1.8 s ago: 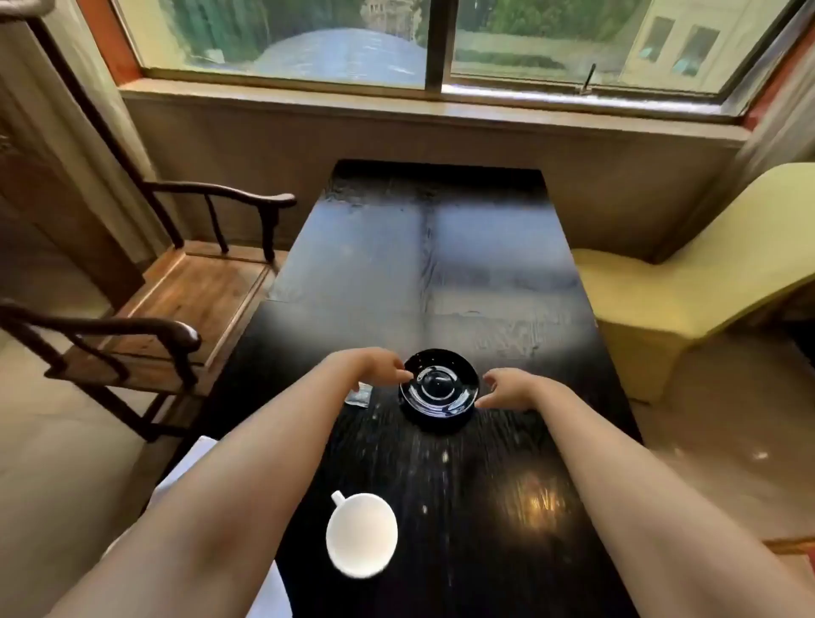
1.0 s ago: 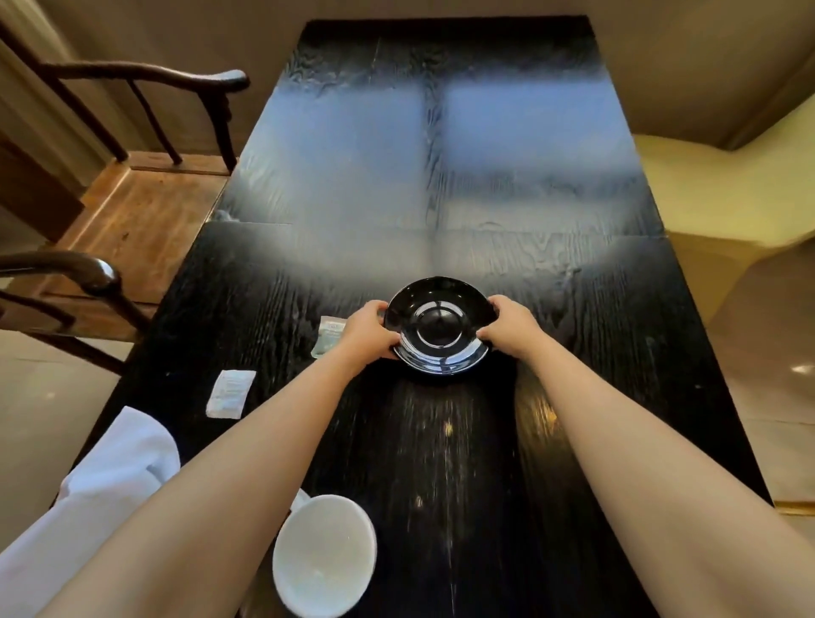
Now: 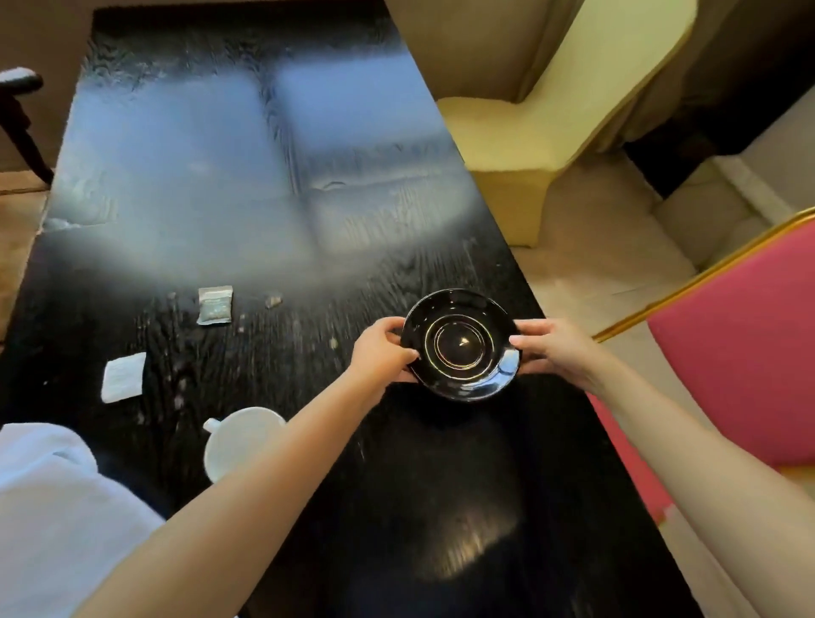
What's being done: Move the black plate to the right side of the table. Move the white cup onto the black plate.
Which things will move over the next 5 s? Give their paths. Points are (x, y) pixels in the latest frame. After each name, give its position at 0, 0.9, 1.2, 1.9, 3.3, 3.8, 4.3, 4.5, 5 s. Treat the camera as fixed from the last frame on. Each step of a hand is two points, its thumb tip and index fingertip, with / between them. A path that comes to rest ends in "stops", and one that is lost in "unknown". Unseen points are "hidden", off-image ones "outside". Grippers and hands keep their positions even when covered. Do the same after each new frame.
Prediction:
black plate: (461, 344) (565, 467) stops
white cup: (243, 445) (243, 445) (243, 445) (243, 445) (248, 449) (301, 427) (510, 423) (559, 435) (572, 458)
left hand: (414, 355)/(412, 324) (518, 475)/(507, 434) (518, 476)/(504, 437) (422, 474)/(404, 447) (249, 495)/(220, 433) (292, 479)/(268, 405) (490, 470)/(484, 388) (539, 478)/(538, 400) (560, 497)/(548, 423)
right hand: (510, 344)/(498, 330) (622, 470)/(598, 444) (623, 470)/(599, 444) (560, 441)/(538, 411) (280, 475)/(240, 421) (316, 480)/(302, 392) (529, 483)/(524, 398) (578, 495)/(573, 414) (590, 513)/(583, 434)

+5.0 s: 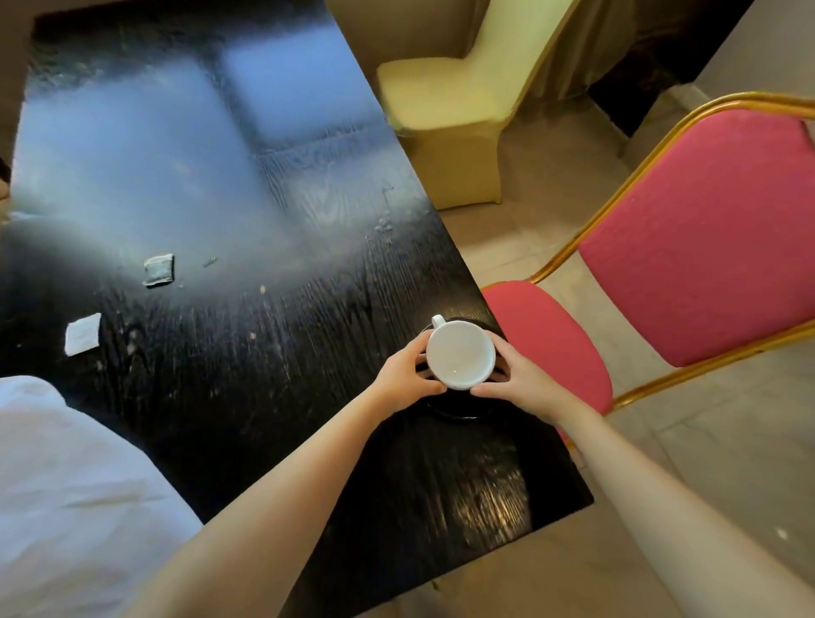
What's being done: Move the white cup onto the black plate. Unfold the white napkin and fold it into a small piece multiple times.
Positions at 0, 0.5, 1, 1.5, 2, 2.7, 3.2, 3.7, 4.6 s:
white cloth napkin: (76, 503) (76, 503) (76, 503) (76, 503) (76, 503) (76, 503) (76, 550) (34, 540) (26, 359)
left hand: (446, 386)/(439, 328) (447, 389)/(440, 327) (358, 332)/(350, 321) (61, 392)/(72, 388) outside outside/(52, 612) outside outside outside
right hand: (468, 393)/(467, 333) (478, 396)/(479, 336) (486, 330)/(478, 308) (220, 340)/(250, 320) outside/(18, 430) outside/(128, 561) outside (18, 587)/(93, 515) outside

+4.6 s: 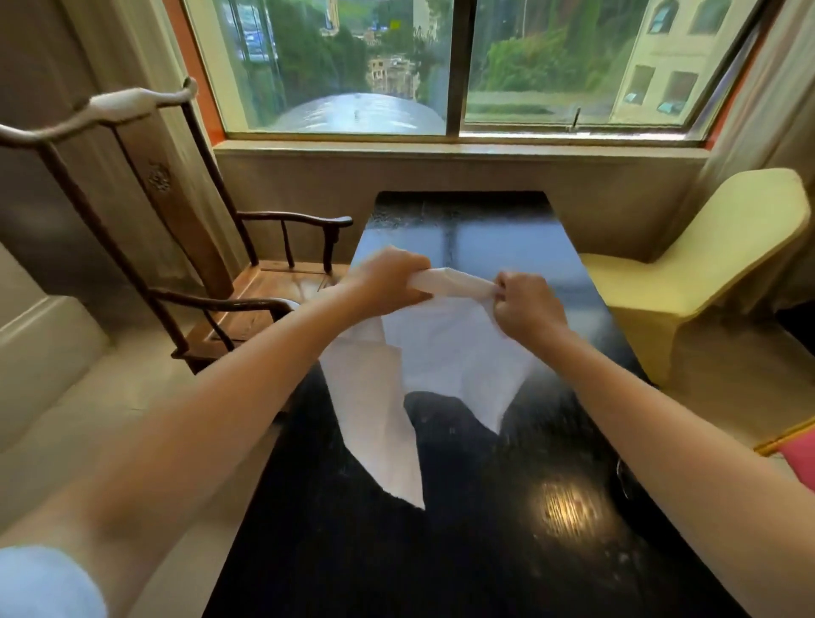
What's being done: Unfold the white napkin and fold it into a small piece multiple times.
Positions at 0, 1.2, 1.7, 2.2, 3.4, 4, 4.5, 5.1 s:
white cloth napkin: (427, 357) (441, 369) (455, 248) (453, 367) (459, 425) (451, 400) (445, 411) (449, 414)
left hand: (429, 284)/(422, 277) (345, 305)/(338, 312) (331, 150)/(333, 156) (333, 400)/(346, 386) (345, 453)/(345, 450) (360, 352)/(365, 358) (365, 364)/(364, 374) (363, 367)/(357, 373)
right hand: (505, 290)/(501, 288) (559, 296)/(563, 307) (592, 151)/(573, 156) (588, 412)/(558, 386) (570, 453)/(571, 463) (546, 355)/(541, 374) (537, 369)/(537, 381) (535, 369)/(538, 379)

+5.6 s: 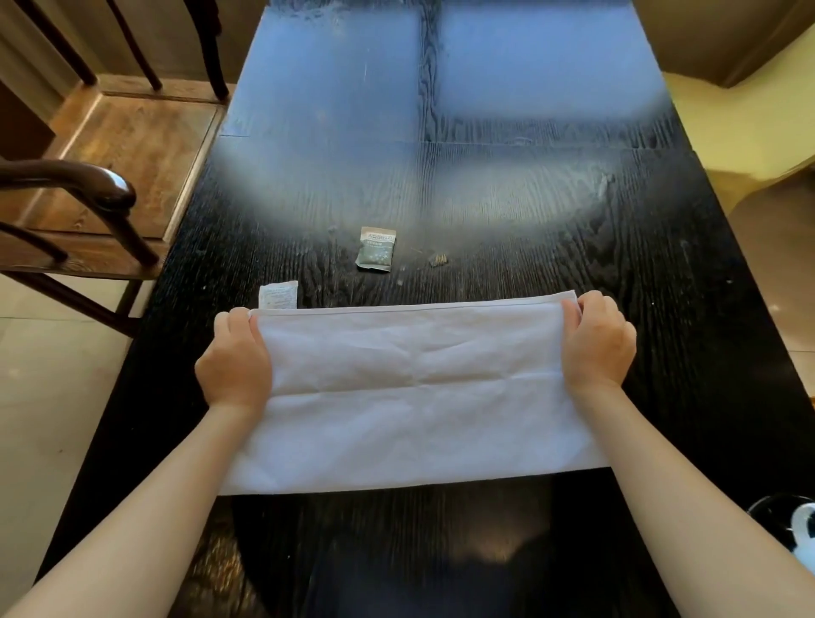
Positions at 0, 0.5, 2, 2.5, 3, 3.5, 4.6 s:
white cloth napkin: (415, 395) (417, 394) (415, 394) (416, 398) (416, 400) (412, 393) (408, 347)
left hand: (250, 321)/(244, 327) (256, 333)/(237, 308) (323, 424)/(293, 375) (334, 430)/(304, 385) (328, 513)/(321, 428) (207, 499)/(262, 453) (246, 327)/(235, 340)
right hand: (574, 300)/(582, 318) (528, 290)/(546, 278) (437, 427)/(431, 380) (467, 420)/(475, 359) (508, 486)/(486, 413) (596, 458)/(572, 437) (565, 292)/(577, 311)

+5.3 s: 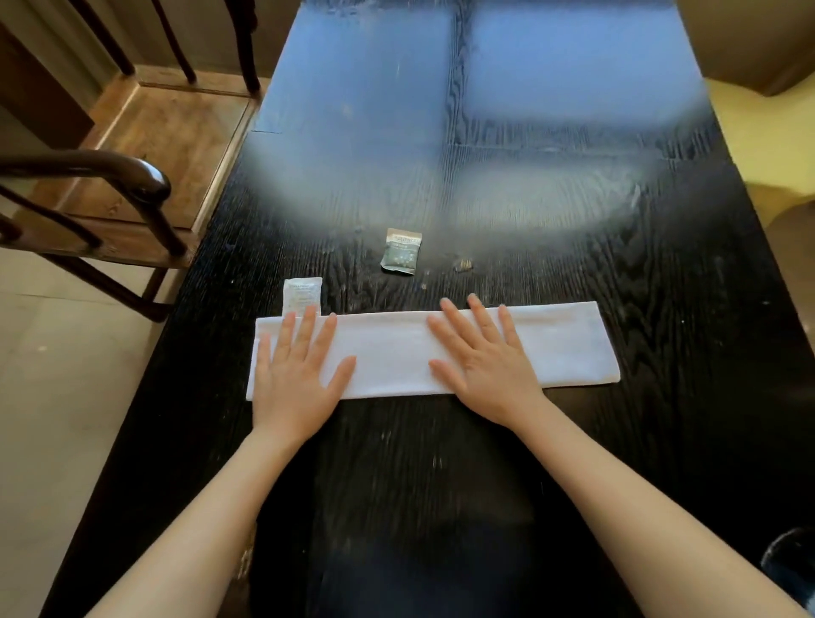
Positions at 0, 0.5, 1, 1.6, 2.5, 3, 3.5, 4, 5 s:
white cloth napkin: (430, 352) (429, 352) (431, 349) (428, 318) (442, 405) (449, 427) (406, 436) (401, 434) (402, 428)
left hand: (349, 360)/(328, 315) (330, 401)/(331, 340) (262, 372)/(301, 351) (225, 282)/(238, 284) (249, 393)/(255, 416) (436, 427)/(430, 382) (441, 425)/(426, 373) (433, 423)/(421, 377) (461, 423)/(451, 378)
right hand: (434, 360)/(433, 315) (549, 392)/(538, 322) (566, 391)/(561, 341) (629, 315)/(621, 311) (625, 356)/(631, 390) (628, 402)/(602, 373) (493, 421)/(490, 372) (443, 444)/(459, 386) (498, 399)/(514, 347)

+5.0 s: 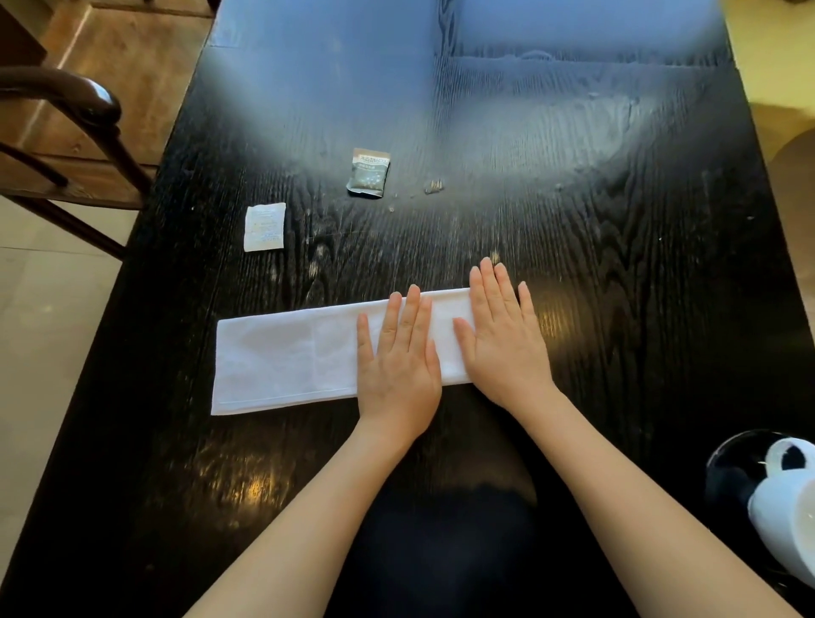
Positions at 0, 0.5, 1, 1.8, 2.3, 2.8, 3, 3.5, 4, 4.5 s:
white cloth napkin: (367, 348) (360, 349) (366, 347) (411, 343) (417, 354) (416, 355) (416, 355) (414, 361) (418, 360) (413, 364)
left hand: (425, 342)/(417, 300) (378, 332)/(356, 285) (240, 353)/(213, 346) (395, 337)/(363, 300) (406, 332)/(399, 301) (390, 352)/(376, 316) (390, 350)/(374, 317) (420, 380)/(381, 343) (422, 384)/(384, 350) (417, 378)/(383, 346)
right hand: (462, 317)/(481, 268) (428, 346)/(430, 292) (425, 350)/(425, 295) (426, 348)/(430, 294) (435, 370)/(442, 316) (440, 378)/(448, 330) (437, 372)/(447, 326) (408, 313)/(414, 309) (421, 305)/(420, 309) (343, 315)/(313, 303)

